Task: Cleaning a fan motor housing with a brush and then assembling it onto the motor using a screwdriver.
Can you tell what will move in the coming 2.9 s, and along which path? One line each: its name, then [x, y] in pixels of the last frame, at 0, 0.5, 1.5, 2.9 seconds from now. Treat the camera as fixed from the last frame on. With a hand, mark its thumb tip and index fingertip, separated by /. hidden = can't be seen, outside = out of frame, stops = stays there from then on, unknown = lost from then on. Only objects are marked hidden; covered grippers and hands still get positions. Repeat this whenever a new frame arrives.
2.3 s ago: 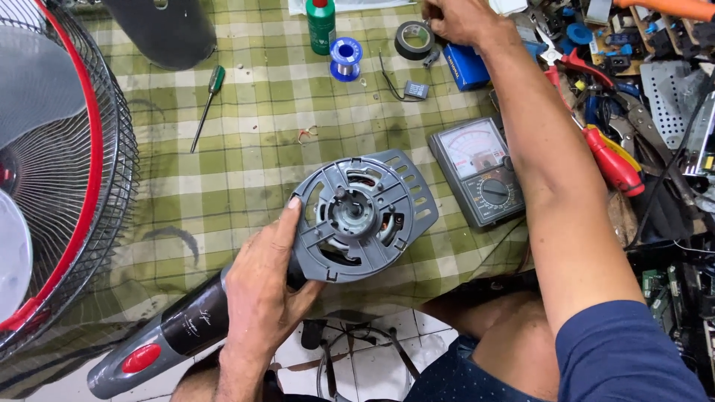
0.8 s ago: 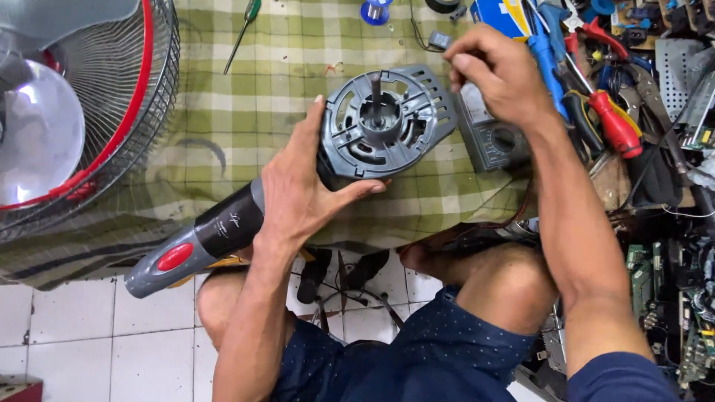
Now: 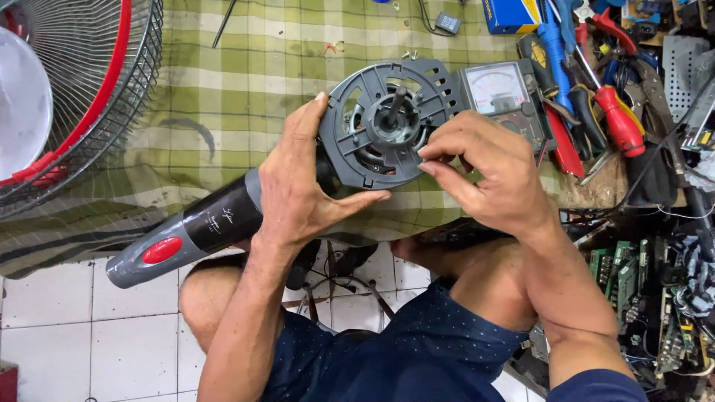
small metal screw: [422, 161] [411, 156] [408, 155] hidden
right hand: [419, 163]/[426, 153] [411, 158]/[415, 145] [414, 152]/[417, 151] [406, 171]/[415, 142]

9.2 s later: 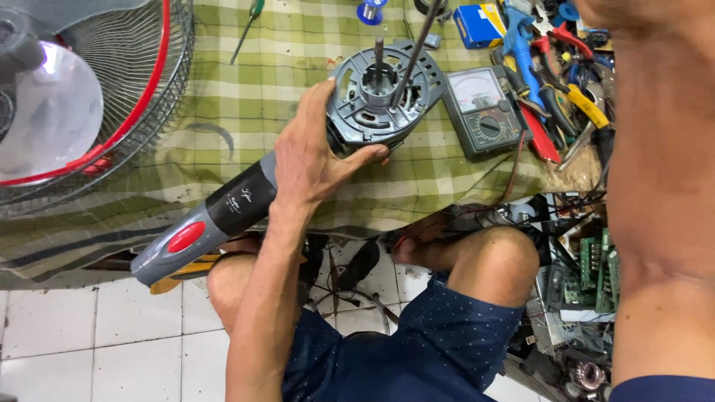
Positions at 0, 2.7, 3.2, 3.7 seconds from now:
grey fan motor with housing and neck: [378, 98] [368, 87] [372, 97] [376, 106]
long screwdriver with orange handle: [419, 42] hidden hidden outside
left hand: [384, 147]/[331, 81] [342, 97]/[323, 82] [342, 107]/[325, 84] [312, 110]/[303, 84]

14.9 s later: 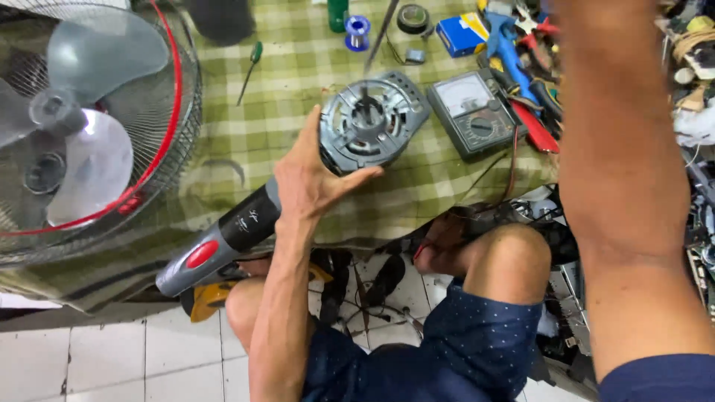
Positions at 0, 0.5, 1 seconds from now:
grey fan motor with housing and neck: [366, 125] [308, 117] [310, 108]
left hand: [376, 173]/[318, 106] [333, 160]/[258, 108] [328, 143]/[274, 96]

